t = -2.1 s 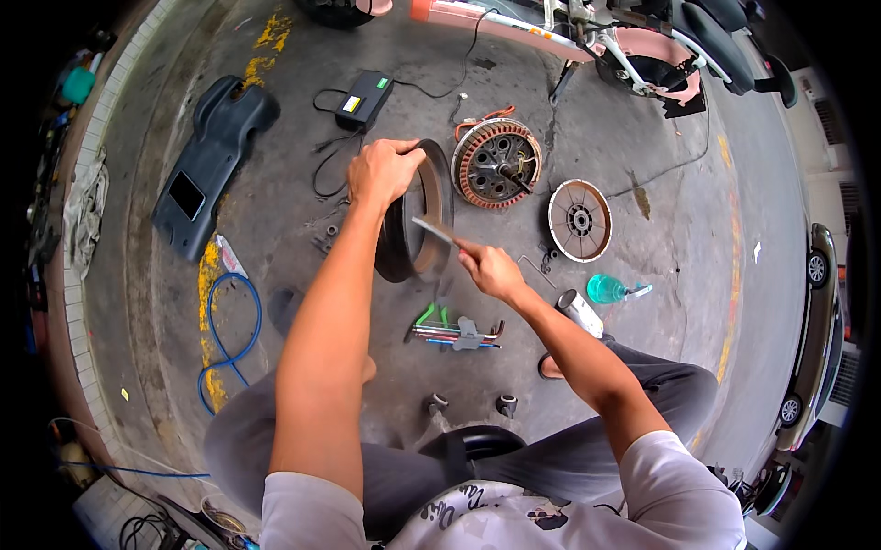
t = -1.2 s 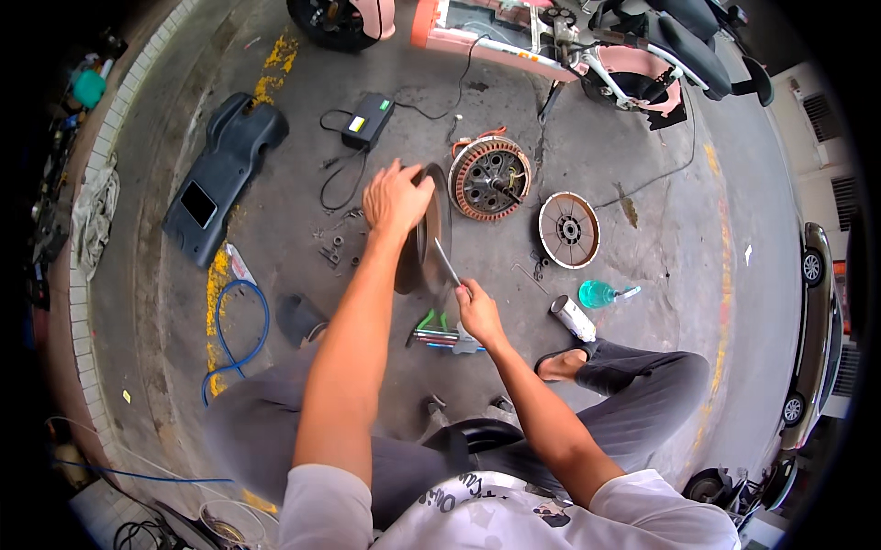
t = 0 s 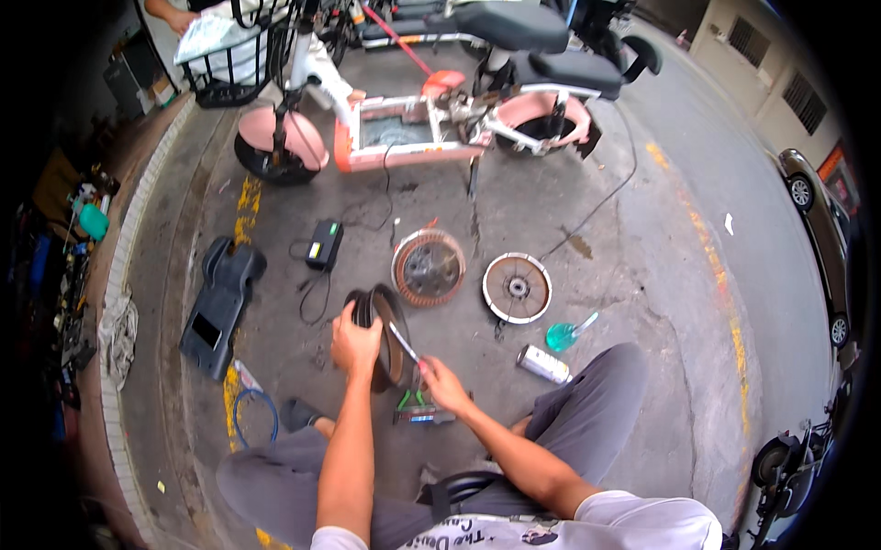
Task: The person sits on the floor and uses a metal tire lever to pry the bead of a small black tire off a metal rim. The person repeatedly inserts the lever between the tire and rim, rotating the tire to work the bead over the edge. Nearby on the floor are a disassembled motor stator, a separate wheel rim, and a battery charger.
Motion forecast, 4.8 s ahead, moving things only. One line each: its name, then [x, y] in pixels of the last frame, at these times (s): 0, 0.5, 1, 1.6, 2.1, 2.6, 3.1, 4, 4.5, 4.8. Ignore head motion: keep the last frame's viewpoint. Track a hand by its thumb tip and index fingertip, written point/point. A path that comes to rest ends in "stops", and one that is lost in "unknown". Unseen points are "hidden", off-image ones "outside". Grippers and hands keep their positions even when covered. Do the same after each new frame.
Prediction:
black metal wheel rim ring: [380, 338] [376, 325] [364, 321] [375, 319] [369, 320] [377, 318] [365, 320] [374, 317] stops
wire brush with red handle: [412, 353] [396, 337] [402, 361] [398, 341] [398, 362] [395, 328] [402, 349] [405, 350] [394, 327] [399, 340]
left hand: [377, 320]/[350, 302] [361, 289]/[353, 283] [351, 274]/[346, 274] [363, 273]/[356, 273] [352, 275]/[346, 274] [367, 274]/[360, 274] [345, 277]/[340, 278] [364, 271]/[357, 272] stops
right hand: [421, 365]/[421, 358] [407, 345]/[406, 339] [411, 375]/[409, 364] [406, 348]/[406, 343] [409, 374]/[408, 364] [404, 340]/[405, 334] [414, 366]/[413, 357] [413, 358]/[415, 352] [401, 328]/[402, 324] [405, 349]/[408, 345]

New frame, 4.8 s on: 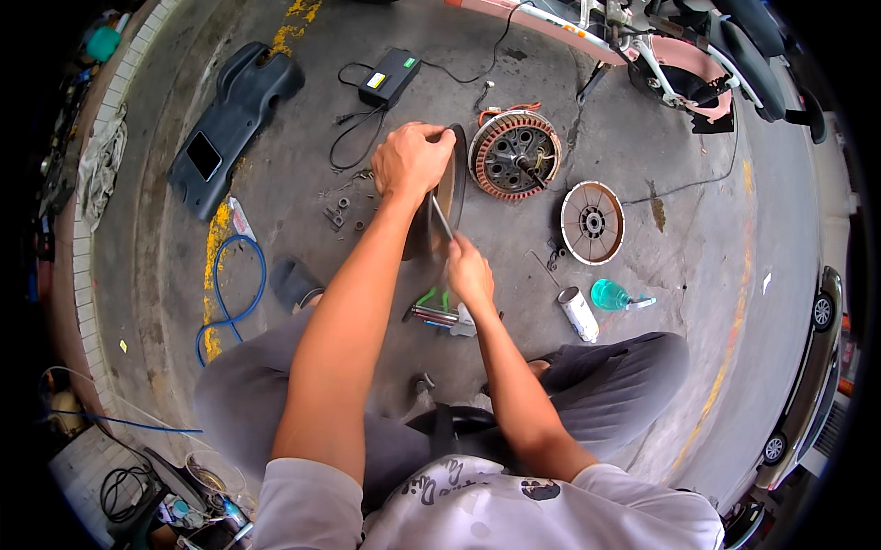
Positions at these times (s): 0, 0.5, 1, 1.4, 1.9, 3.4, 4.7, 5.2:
black metal wheel rim ring: [435, 195] [440, 198] [431, 193] [435, 197] [443, 211] [413, 225] [420, 204] [413, 201]
wire brush with red handle: [447, 227] [451, 214] [452, 241] [457, 233] [459, 283] [455, 276] [436, 225] [445, 254]
left hand: [448, 133]/[436, 131] [453, 138]/[442, 132] [438, 130]/[425, 128] [440, 133]/[427, 130] [477, 161]/[457, 145] [422, 192]/[368, 158] [414, 185]/[393, 165] [413, 180]/[391, 159]
right hand: [453, 241]/[453, 235] [460, 219]/[459, 215] [466, 259]/[462, 248] [472, 256]/[470, 244] [463, 308]/[469, 287] [453, 294]/[455, 279] [446, 242]/[444, 233] [459, 273]/[457, 261]

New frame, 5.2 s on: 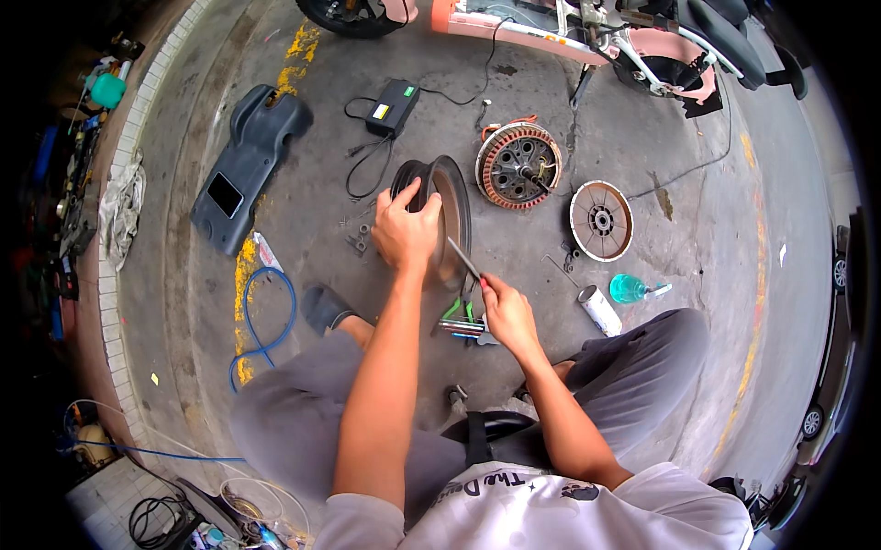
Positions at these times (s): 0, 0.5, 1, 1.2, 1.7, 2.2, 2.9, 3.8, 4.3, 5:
black metal wheel rim ring: [436, 219] [444, 221] [456, 218] [449, 218] [454, 217] [461, 217] [462, 220] [450, 217] [448, 224] [455, 216]
wire brush with red handle: [471, 267] [468, 264] [471, 241] [471, 276] [474, 267] [472, 244] [472, 269] [465, 235] [470, 248] [465, 238]
left hand: [434, 198]/[412, 181] [439, 200]/[417, 182] [460, 198]/[439, 179] [450, 197]/[429, 178] [458, 197]/[437, 177] [463, 200]/[442, 179] [469, 203]/[450, 180] [446, 203]/[425, 184] [447, 208]/[428, 185] [455, 201]/[434, 181]
right hand: [486, 284]/[483, 272] [479, 277]/[478, 271] [480, 253]/[477, 243] [487, 291]/[483, 280] [484, 277]/[483, 267] [477, 254]/[475, 243] [479, 279]/[477, 270] [475, 246]/[473, 238] [486, 258]/[480, 250] [474, 247]/[472, 238]

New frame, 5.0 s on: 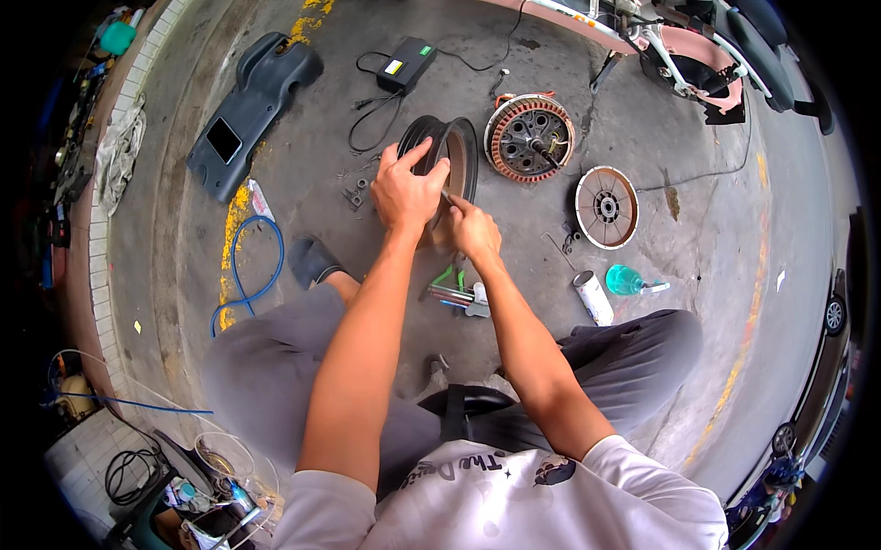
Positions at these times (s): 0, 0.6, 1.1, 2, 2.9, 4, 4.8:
black metal wheel rim ring: [443, 179] [418, 180] [456, 174] [437, 199] [429, 202] [428, 171] [430, 170]
wire brush with red handle: [453, 203] [455, 227] [524, 255] [542, 224] [433, 261] [458, 191] [466, 192]
left hand: [445, 164]/[425, 142] [415, 150]/[396, 134] [479, 148]/[460, 125] [433, 188]/[390, 147] [428, 178]/[395, 142] [421, 164]/[404, 143] [428, 153]/[410, 135]
right hand: [461, 214]/[460, 204] [467, 234]/[466, 223] [536, 273]/[537, 261] [546, 252]/[545, 238] [447, 282]/[446, 267] [469, 212]/[467, 200] [474, 212]/[476, 199]

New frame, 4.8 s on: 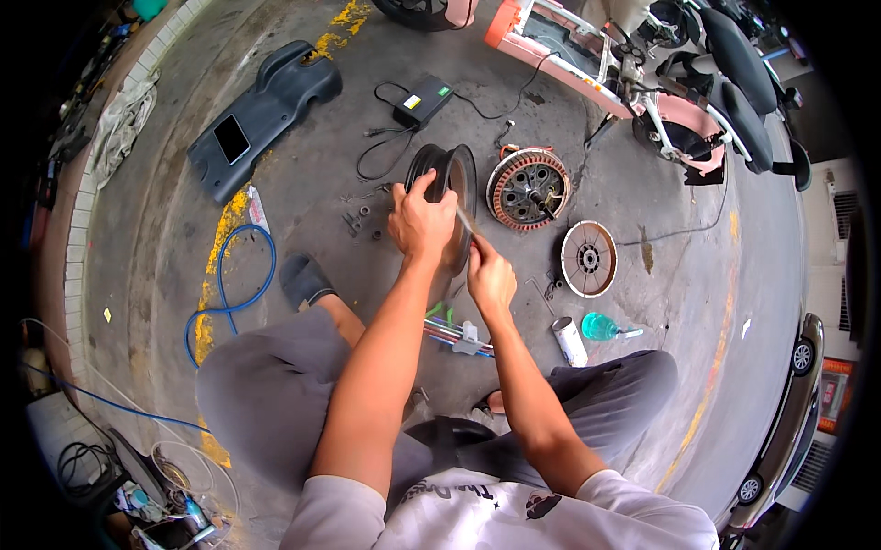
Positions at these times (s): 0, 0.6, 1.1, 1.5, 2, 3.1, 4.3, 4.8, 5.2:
black metal wheel rim ring: [445, 206] [454, 203] [420, 207] [425, 227] [444, 264] [454, 245] [443, 240] stops
wire brush with red handle: [471, 232] [531, 269] [534, 283] [530, 290] [483, 307] [455, 285] [449, 277] [453, 267] [459, 267]
left hand: [446, 191]/[431, 170] [459, 183]/[439, 162] [406, 225]/[362, 195] [414, 216]/[377, 178] [458, 235]/[424, 193] [474, 213]/[457, 198] [449, 201]/[431, 194] [448, 198]/[429, 193] [445, 195]/[425, 191]
right hand: [476, 253]/[478, 240] [532, 295]/[533, 282] [538, 308]/[536, 295] [534, 314]/[532, 301] [490, 324]/[487, 313] [463, 304]/[456, 279] [467, 296]/[455, 278] [467, 282]/[463, 262] [475, 288]/[468, 271]

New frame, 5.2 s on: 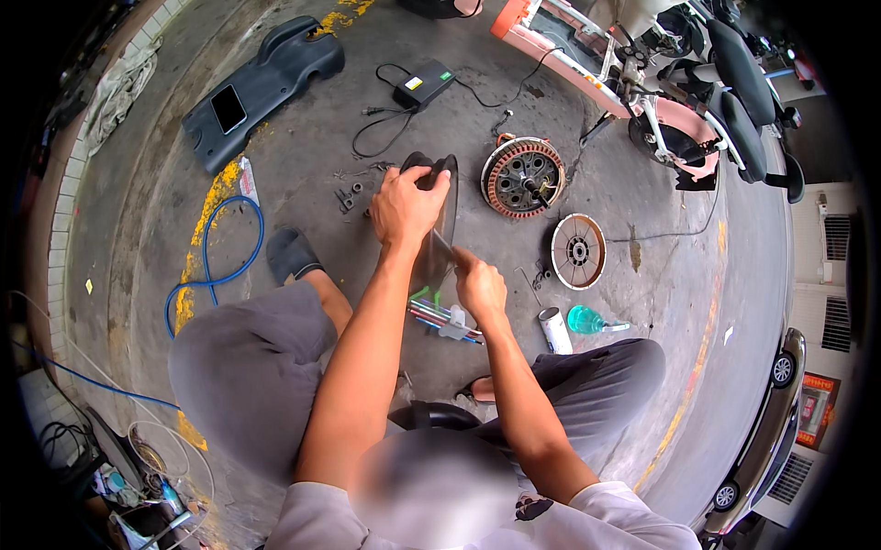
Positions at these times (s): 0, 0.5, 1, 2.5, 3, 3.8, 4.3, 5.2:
wire brush with red handle: [447, 249] [459, 234] [431, 281] [442, 229] [441, 257] [441, 217] [434, 273] [437, 240]
left hand: [440, 173]/[419, 170] [441, 173]/[421, 170] [441, 169]/[420, 166] [433, 172]/[415, 167] [417, 168]/[402, 167] [452, 175]/[431, 170] [453, 169]/[432, 165] [441, 177]/[422, 172]
right hand: [463, 271]/[457, 254] [471, 273]/[468, 251] [449, 306]/[445, 284] [449, 277]/[445, 249] [452, 290]/[446, 263] [451, 248]/[448, 219] [447, 290]/[440, 275] [449, 262]/[442, 254]

